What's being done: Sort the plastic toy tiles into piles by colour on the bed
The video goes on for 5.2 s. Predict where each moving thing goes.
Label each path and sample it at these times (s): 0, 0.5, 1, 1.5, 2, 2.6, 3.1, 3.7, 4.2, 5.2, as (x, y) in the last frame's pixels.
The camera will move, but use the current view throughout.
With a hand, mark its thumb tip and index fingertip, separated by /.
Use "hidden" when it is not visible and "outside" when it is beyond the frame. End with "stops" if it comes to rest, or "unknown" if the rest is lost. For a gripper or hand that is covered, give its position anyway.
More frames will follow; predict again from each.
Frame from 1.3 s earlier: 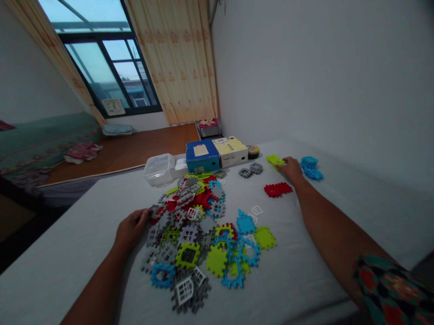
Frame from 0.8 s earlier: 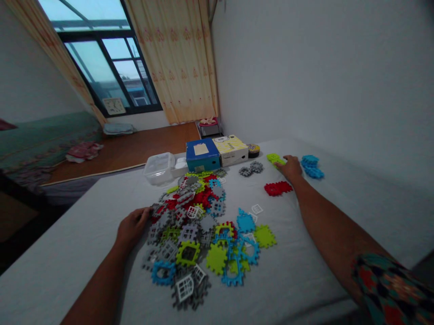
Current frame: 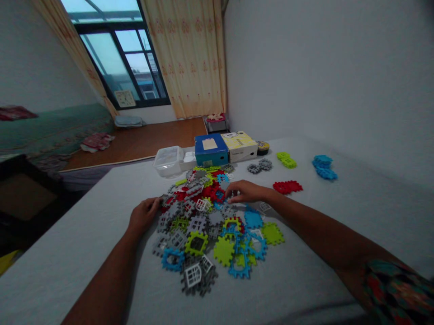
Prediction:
solid grey square tile: (229, 196) (230, 187) (236, 180) (236, 188) (236, 197) stops
red tile with round opening: hidden hidden (213, 193) (218, 195) (244, 174) (293, 181) (293, 185) stops
solid blue square tile: (253, 218) (253, 218) (253, 218) (253, 218) (253, 218) (253, 218) (253, 218) (251, 218) (324, 158) (324, 160)
right hand: (230, 204)/(227, 200) (232, 195)/(224, 183) (235, 188)/(231, 184) (221, 207)/(214, 190) (243, 168)/(242, 168) (291, 179)/(293, 179) (253, 200)/(249, 197) (260, 228)/(245, 211) (317, 162)/(325, 153) (310, 175)/(310, 175)

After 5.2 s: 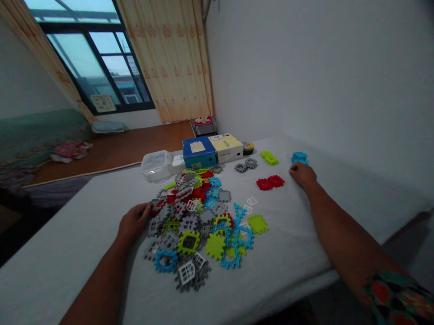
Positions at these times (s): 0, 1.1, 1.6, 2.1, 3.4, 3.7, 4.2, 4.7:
blue triangular tile: (239, 211) (270, 171) (311, 162) hidden (306, 165) stops
lime green frame tile: (222, 221) (222, 221) (222, 221) (222, 221) (221, 212) (224, 201) (235, 196) (239, 195)
red square frame tile: (227, 220) (227, 220) (227, 220) (227, 220) (221, 222) (222, 209) (223, 219) (223, 219)
right hand: (290, 171)/(290, 170) (268, 174)/(268, 171) (309, 161)/(312, 163) unknown

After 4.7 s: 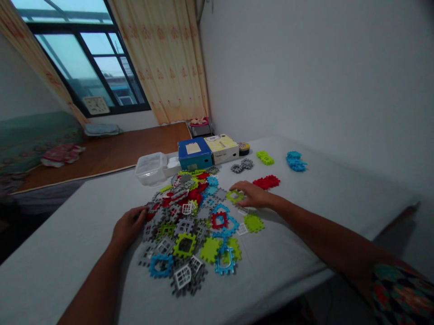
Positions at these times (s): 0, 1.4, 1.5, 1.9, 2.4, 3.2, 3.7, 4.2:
lime green frame tile: (235, 196) (266, 160) (266, 160) (266, 160) (266, 160) (266, 160) hidden hidden
solid lime green square tile: (254, 222) (254, 222) (254, 222) (254, 222) (253, 223) (233, 181) (269, 157) (265, 158)
right hand: (237, 204)/(230, 191) (245, 205)/(237, 200) (250, 215)/(242, 208) (254, 236)/(245, 221) (246, 226)/(243, 215) (235, 187)/(231, 178) (267, 160)/(268, 152) (269, 161)/(266, 160)

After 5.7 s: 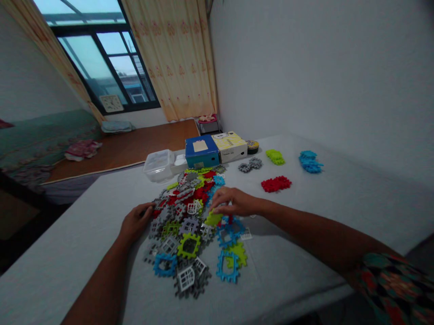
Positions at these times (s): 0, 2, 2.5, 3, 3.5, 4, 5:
solid grey square tile: (228, 195) (228, 195) (228, 195) (226, 196) (234, 185) (245, 168) (245, 166)
solid lime green square tile: (214, 218) hidden (283, 159) stops

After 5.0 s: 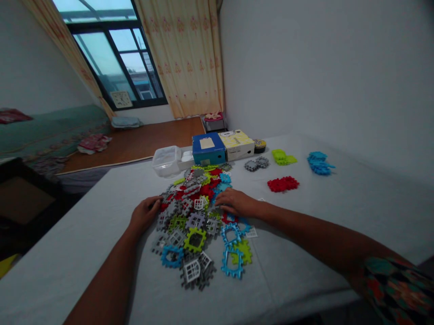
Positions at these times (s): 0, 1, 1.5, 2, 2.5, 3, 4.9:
small blue tile: (223, 187) (223, 187) (220, 189) (224, 191) (226, 191) (227, 184) (326, 158)
right hand: (220, 209)/(215, 209) (238, 183)/(234, 181) (229, 192)/(218, 190) (231, 196)/(222, 191) (231, 198)/(229, 190) (232, 190)/(228, 187) (326, 159)/(321, 153)

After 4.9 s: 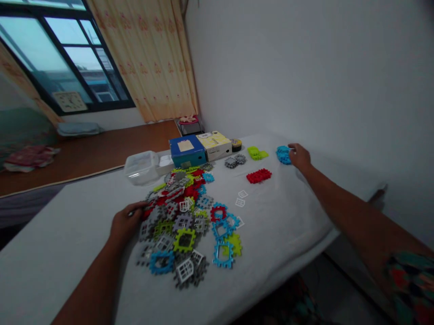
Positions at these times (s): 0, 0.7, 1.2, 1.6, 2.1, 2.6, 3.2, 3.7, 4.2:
red square frame tile: (218, 214) (219, 206) (253, 169) (262, 173) stops
blue square frame tile: (231, 222) (231, 222) (231, 222) (231, 222) (228, 219) (221, 195) (268, 172) (294, 159) (293, 160)
right hand: (288, 151)/(285, 147) (222, 211)/(215, 204) (253, 165)/(254, 164) (263, 163)/(263, 165) (223, 220)/(213, 205) (221, 194)/(223, 192) unknown

